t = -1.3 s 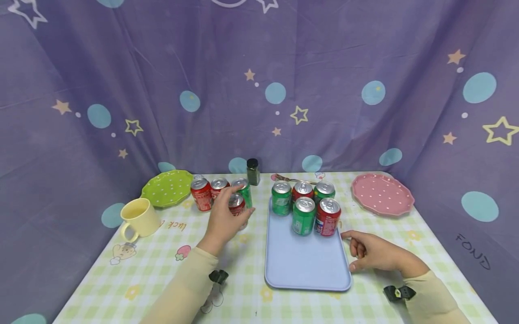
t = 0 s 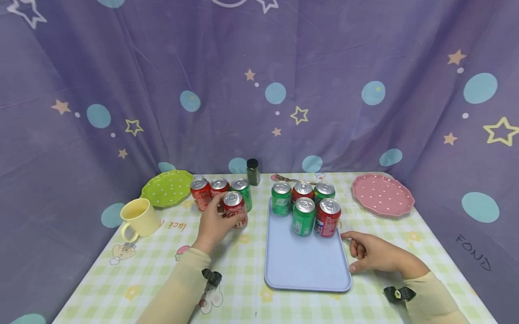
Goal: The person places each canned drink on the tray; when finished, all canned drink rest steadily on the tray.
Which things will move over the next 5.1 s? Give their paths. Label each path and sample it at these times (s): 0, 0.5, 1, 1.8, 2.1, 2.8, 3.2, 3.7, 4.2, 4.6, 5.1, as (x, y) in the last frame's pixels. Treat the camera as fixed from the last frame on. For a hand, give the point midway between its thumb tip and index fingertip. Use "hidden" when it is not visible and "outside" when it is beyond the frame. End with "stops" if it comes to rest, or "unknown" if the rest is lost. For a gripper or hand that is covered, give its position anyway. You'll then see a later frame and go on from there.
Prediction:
red cola can: (234, 209) (252, 208) (275, 213) (282, 215) stops
left hand: (232, 204) (248, 203) (270, 209) (276, 209) (276, 209) (211, 182) (192, 183) (196, 192) (195, 190) (189, 184) (206, 188)

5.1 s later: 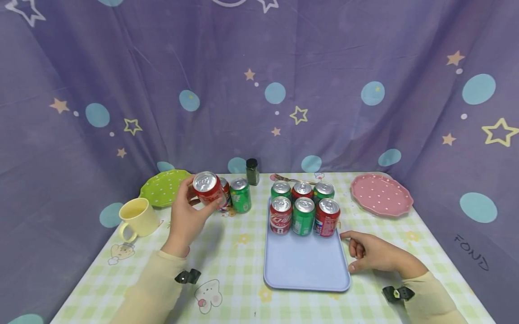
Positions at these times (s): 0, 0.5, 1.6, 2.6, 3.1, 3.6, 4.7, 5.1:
red cola can: (209, 192) (258, 219) (325, 240) (334, 240) stops
left hand: (205, 188) (254, 215) (322, 237) (327, 235) (318, 230) (243, 188) (216, 194) (210, 193)

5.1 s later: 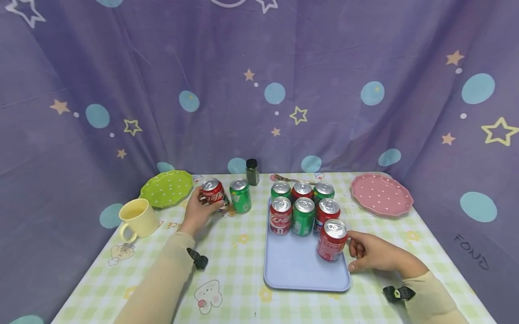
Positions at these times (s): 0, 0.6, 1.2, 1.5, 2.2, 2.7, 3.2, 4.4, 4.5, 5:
red cola can with blue print: (215, 195) (225, 199) (271, 223) (286, 232) (307, 240) stops
left hand: (209, 193) (222, 199) (267, 223) (283, 231) (300, 238) (300, 236) (298, 235) (234, 190) stops

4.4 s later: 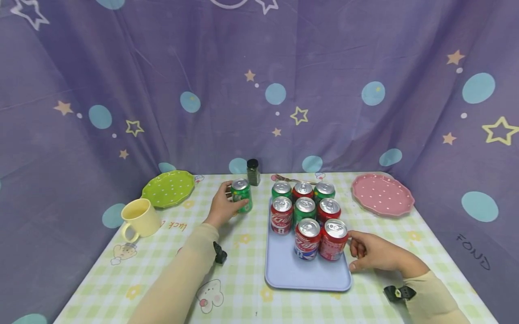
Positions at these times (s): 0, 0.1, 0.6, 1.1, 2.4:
green soda can: (242, 195) (242, 196) (241, 197) (252, 214) (283, 236)
left hand: (235, 190) (237, 190) (236, 192) (247, 210) (277, 232)

